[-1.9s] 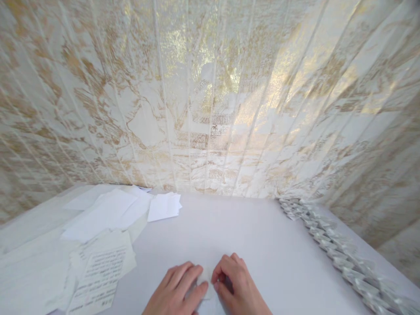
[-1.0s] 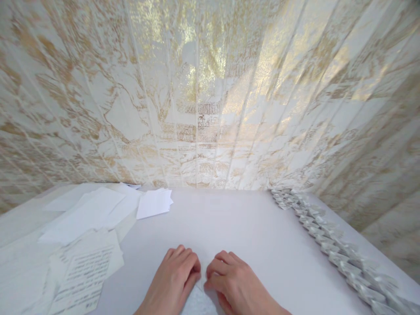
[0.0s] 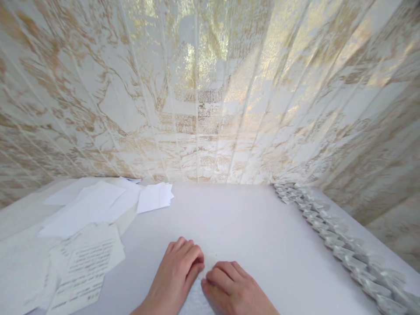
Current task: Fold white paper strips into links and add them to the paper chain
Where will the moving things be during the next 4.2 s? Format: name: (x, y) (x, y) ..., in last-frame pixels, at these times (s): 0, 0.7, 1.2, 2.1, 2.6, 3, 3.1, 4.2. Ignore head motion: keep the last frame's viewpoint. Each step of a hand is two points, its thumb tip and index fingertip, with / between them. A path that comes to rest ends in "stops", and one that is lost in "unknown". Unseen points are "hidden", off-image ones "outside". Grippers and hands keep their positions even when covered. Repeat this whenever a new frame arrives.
small folded white paper piece: (207, 264) (204, 264) (203, 264) (203, 262) (202, 274) (206, 278) (206, 278) (201, 268)
left hand: (201, 261)/(201, 269) (189, 260)/(197, 263) (198, 310)/(200, 273) (197, 296)/(201, 265) (191, 273)/(203, 281) (193, 294)/(207, 281) (194, 289)/(206, 281) (189, 272)/(199, 256)
right hand: (202, 295)/(205, 289) (201, 289)/(206, 288) (202, 289)/(204, 286) (209, 285)/(194, 277) (226, 276)/(203, 272) (219, 278)/(200, 276) (219, 278)/(200, 277) (212, 271)/(205, 262)

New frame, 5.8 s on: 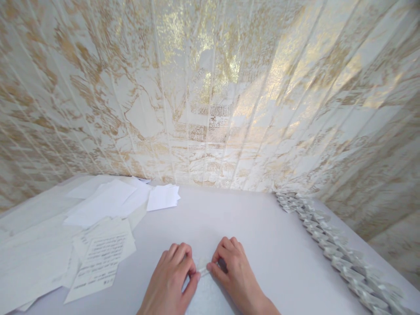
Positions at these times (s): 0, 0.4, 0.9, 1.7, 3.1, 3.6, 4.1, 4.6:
small folded white paper piece: (203, 267) (201, 267) (206, 266) (204, 271) (207, 273) (209, 275) (206, 287) (199, 281)
left hand: (193, 271)/(195, 279) (193, 270)/(193, 279) (194, 270)/(201, 271) (197, 276)/(201, 276) (205, 272)/(204, 259) (201, 265)/(201, 259) (204, 266)/(199, 279) (200, 259)/(195, 276)
right hand: (211, 264)/(213, 268) (211, 262)/(214, 266) (207, 271)/(210, 261) (219, 269)/(209, 271) (213, 269)/(200, 265) (214, 267)/(201, 269) (214, 278)/(202, 288) (213, 272)/(200, 280)

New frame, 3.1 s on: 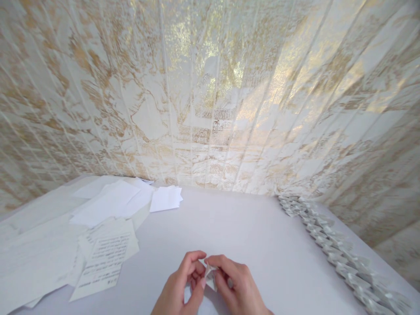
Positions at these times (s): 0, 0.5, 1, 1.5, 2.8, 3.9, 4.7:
small folded white paper piece: (209, 276) (212, 277) (209, 289) (202, 283) (213, 271) (200, 276) (208, 274)
left hand: (208, 274)/(207, 261) (204, 266)/(204, 261) (207, 268)/(202, 281) (203, 260)/(198, 278) (208, 269)/(209, 284) (205, 272)/(199, 284) (203, 267)/(208, 262)
right hand: (216, 271)/(203, 267) (217, 269)/(204, 271) (217, 280)/(205, 290) (216, 275)/(203, 282) (214, 269)/(213, 275) (208, 276)/(207, 276) (220, 272)/(214, 282)

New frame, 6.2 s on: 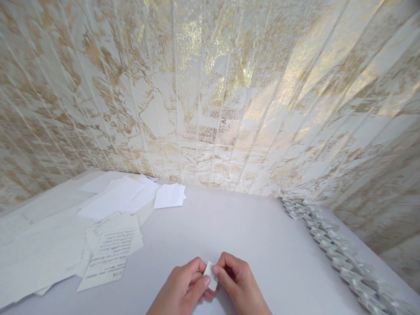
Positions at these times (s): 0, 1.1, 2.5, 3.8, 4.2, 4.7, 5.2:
left hand: (217, 274)/(211, 285) (212, 264)/(210, 272) (210, 271)/(202, 272) (209, 268)/(207, 272) (209, 270)/(207, 272) (209, 267)/(203, 278) (206, 265)/(200, 278)
right hand: (210, 264)/(218, 281) (215, 266)/(210, 261) (211, 269)/(215, 273) (212, 271)/(209, 267) (210, 274)/(213, 270) (210, 273)/(211, 280) (212, 273)/(211, 275)

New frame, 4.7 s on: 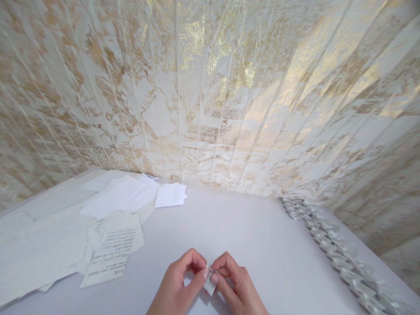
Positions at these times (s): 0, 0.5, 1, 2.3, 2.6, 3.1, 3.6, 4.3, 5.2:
small folded white paper piece: (210, 281) (209, 275) (209, 274) (207, 265) (207, 275) (207, 279) (204, 276) stops
left hand: (210, 266)/(204, 276) (207, 264)/(201, 276) (207, 267)/(206, 266) (207, 257)/(206, 273) (194, 269)/(202, 266) (189, 282)/(202, 284) (193, 280)/(198, 286) (194, 272)/(199, 275) (196, 279)/(205, 276)
right hand: (211, 272)/(212, 279) (213, 271)/(212, 273) (211, 269)/(211, 275) (221, 274)/(210, 272) (220, 271)/(212, 275) (214, 276)/(215, 288) (210, 280)/(212, 286) (217, 274)/(211, 274) (212, 280)/(206, 280)

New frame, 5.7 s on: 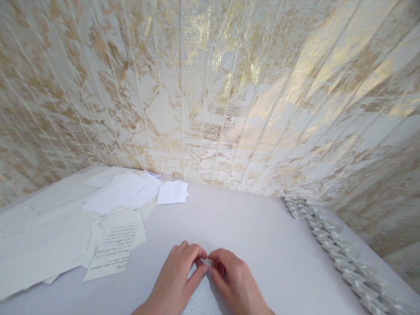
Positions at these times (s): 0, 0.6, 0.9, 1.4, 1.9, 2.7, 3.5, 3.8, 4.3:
small folded white paper piece: (206, 263) (209, 262) (211, 262) (212, 263) (212, 268) (209, 272) (210, 270) (213, 268) (209, 274)
left hand: (204, 265)/(206, 266) (208, 262)/(211, 259) (208, 263)/(211, 263) (208, 266)/(213, 268) (203, 267)/(211, 272) (201, 268)/(204, 276) (202, 268)/(211, 266) (203, 267)/(205, 269) (202, 273)/(204, 277)
right hand: (213, 269)/(206, 266) (213, 267)/(210, 259) (214, 274)/(210, 265) (215, 276)/(212, 266) (221, 275)/(214, 269) (217, 271)/(214, 276) (222, 272)/(214, 266) (218, 273)/(213, 271) (217, 276)/(213, 277)

